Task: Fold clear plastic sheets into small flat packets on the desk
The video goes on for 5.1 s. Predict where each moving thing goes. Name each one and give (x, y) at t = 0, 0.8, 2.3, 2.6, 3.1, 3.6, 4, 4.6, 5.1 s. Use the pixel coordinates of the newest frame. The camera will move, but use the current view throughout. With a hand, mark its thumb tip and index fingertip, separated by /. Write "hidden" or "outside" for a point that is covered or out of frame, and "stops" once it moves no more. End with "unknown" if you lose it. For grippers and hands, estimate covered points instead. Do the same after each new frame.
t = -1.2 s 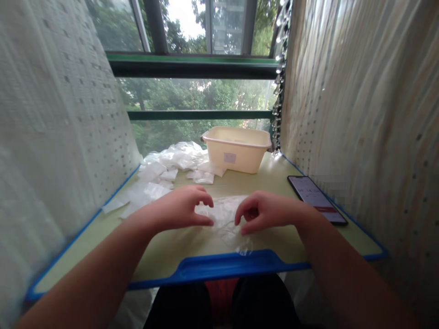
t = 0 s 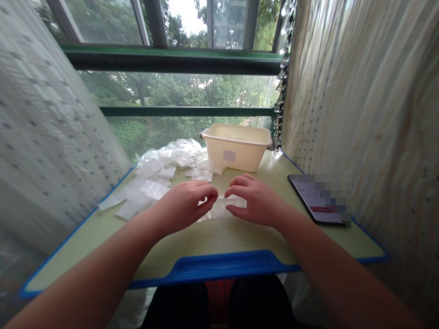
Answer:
clear plastic sheet: (222, 207) (223, 206) (223, 206) (224, 206) (223, 204) (227, 206) (233, 207) (233, 204) (229, 200)
left hand: (214, 200)/(215, 202) (218, 216)/(209, 209) (211, 215)/(222, 196) (210, 216)/(217, 198) (220, 211)/(213, 195) (218, 220)/(219, 192) (221, 231)/(231, 218) (225, 227)/(230, 216) (225, 229)/(230, 213)
right hand: (229, 206)/(225, 199) (233, 209)/(232, 208) (233, 210)/(227, 206) (235, 204)/(233, 201) (234, 201)/(229, 200) (235, 198)/(224, 192) (235, 196)/(225, 189) (236, 186)/(229, 181) (229, 233)/(225, 229)

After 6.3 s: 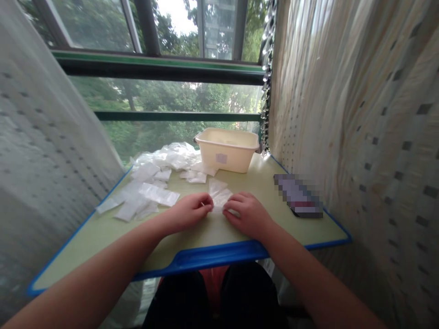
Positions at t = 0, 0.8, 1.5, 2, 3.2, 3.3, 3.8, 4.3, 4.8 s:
clear plastic sheet: (219, 198) (219, 214) (219, 209) (220, 212) (219, 205) (219, 207) (221, 208) (216, 208) (217, 210)
left hand: (213, 208)/(212, 212) (214, 201)/(215, 205) (210, 197)/(216, 191) (214, 208)/(217, 201) (213, 206)/(218, 202) (214, 215)/(220, 213) (213, 217)/(218, 215) (205, 232)/(217, 215) (214, 213)/(217, 195)
right hand: (226, 213)/(225, 213) (227, 218)/(226, 222) (228, 205)/(227, 209) (227, 204)/(226, 206) (226, 225)/(216, 211) (226, 222)/(218, 213) (225, 215)/(219, 201) (217, 220)/(213, 199) (216, 224)/(212, 198)

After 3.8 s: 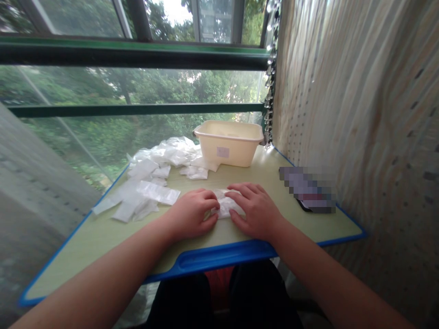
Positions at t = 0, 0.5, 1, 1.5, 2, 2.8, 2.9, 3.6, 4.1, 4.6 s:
clear plastic sheet: (225, 205) (220, 205) (220, 207) (224, 200) (218, 203) (216, 204) (217, 204) (218, 199) stops
left hand: (217, 215)/(222, 211) (209, 231)/(220, 212) (217, 210)/(220, 190) (217, 215)/(215, 190) (211, 208)/(212, 200) (204, 199)/(211, 189) (203, 199)/(210, 193) (212, 203)/(216, 196) (209, 208)/(221, 202) (210, 200)/(213, 202)
right hand: (230, 212)/(223, 197) (221, 217)/(216, 195) (220, 222)/(214, 194) (229, 226)/(223, 195) (222, 229)/(214, 195) (214, 223)/(210, 192) (214, 221)/(210, 192) (222, 201)/(220, 202) (219, 209)/(214, 207) (226, 210)/(223, 192)

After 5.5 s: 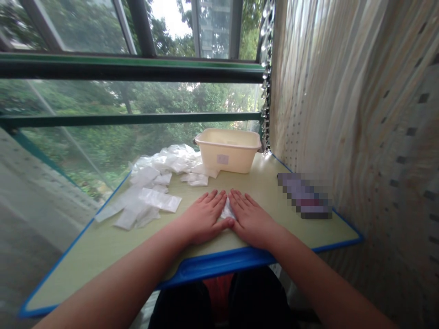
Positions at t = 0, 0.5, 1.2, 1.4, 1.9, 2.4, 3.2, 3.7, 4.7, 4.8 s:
clear plastic sheet: (227, 208) (227, 206) (233, 208) (233, 207) (227, 204) (225, 200) stops
left hand: (234, 221)/(229, 196) (234, 225)/(229, 195) (235, 242)/(233, 204) (236, 241)/(232, 204) (233, 236)/(229, 202) (224, 212)/(227, 206) (215, 192)/(208, 176) (220, 199)/(219, 196) (217, 194)/(216, 199) (217, 194)/(216, 199)
right hand: (229, 219)/(227, 196) (229, 230)/(224, 206) (241, 203)/(240, 197) (235, 200)/(244, 204) (229, 202)/(234, 200) (233, 201)/(236, 208) (233, 202)/(232, 202) (233, 199)/(230, 198) (239, 195)/(241, 185) (239, 195)/(238, 189)

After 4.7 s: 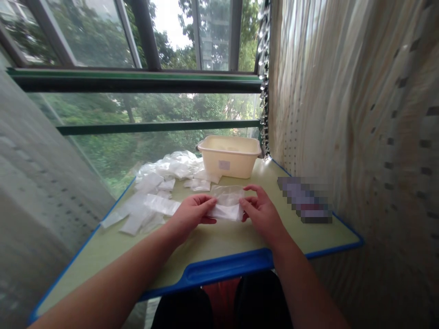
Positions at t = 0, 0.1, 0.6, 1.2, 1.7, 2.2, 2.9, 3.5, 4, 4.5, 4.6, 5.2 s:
clear plastic sheet: (226, 204) (226, 204) (222, 202) (226, 205) (225, 210) (224, 204) (224, 205) (226, 210) (228, 239) (228, 244) (229, 241) (224, 236)
left hand: (220, 199)/(219, 204) (220, 200)/(219, 204) (216, 199)/(215, 194) (217, 204)/(220, 197) (221, 218)/(223, 206) (219, 207)/(217, 212) (222, 207)/(217, 213) (218, 207)/(215, 216) (220, 229)/(215, 237) (220, 234)/(214, 242) (220, 235)/(215, 243) (220, 226)/(218, 233)
right hand: (241, 200)/(243, 190) (241, 200)/(240, 194) (235, 213)/(234, 188) (238, 212)/(230, 203) (238, 208)/(231, 210) (236, 205)/(233, 214) (233, 211)/(229, 211) (234, 209)/(232, 200) (227, 223)/(224, 223) (226, 226)/(224, 225) (226, 224)/(225, 226) (225, 226)/(221, 226)

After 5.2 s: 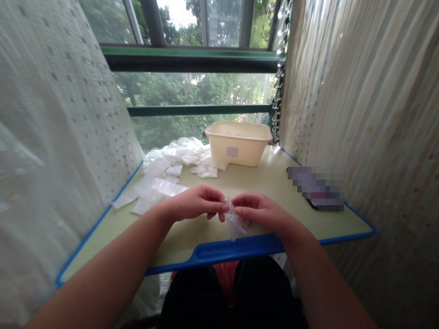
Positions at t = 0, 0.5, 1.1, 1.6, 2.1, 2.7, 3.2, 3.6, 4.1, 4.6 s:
clear plastic sheet: (234, 219) (235, 225) (239, 193) (238, 193) (239, 194) (228, 193) (227, 189) (236, 194) (233, 204) (225, 210)
left hand: (230, 209)/(229, 216) (232, 210)/(230, 214) (237, 202)/(235, 205) (239, 196)/(240, 199) (242, 200)/(241, 204) (227, 194)/(232, 195) (230, 194)/(232, 193) (237, 199)/(233, 200) (235, 202)/(230, 204) (227, 205)/(227, 199)
right hand: (236, 210)/(230, 210) (236, 217)/(232, 219) (239, 192)/(240, 195) (238, 191)/(237, 196) (243, 188)/(238, 187) (237, 196)/(226, 189) (240, 191)/(234, 180) (238, 194)/(235, 193) (245, 193)/(242, 186) (219, 217)/(223, 192)

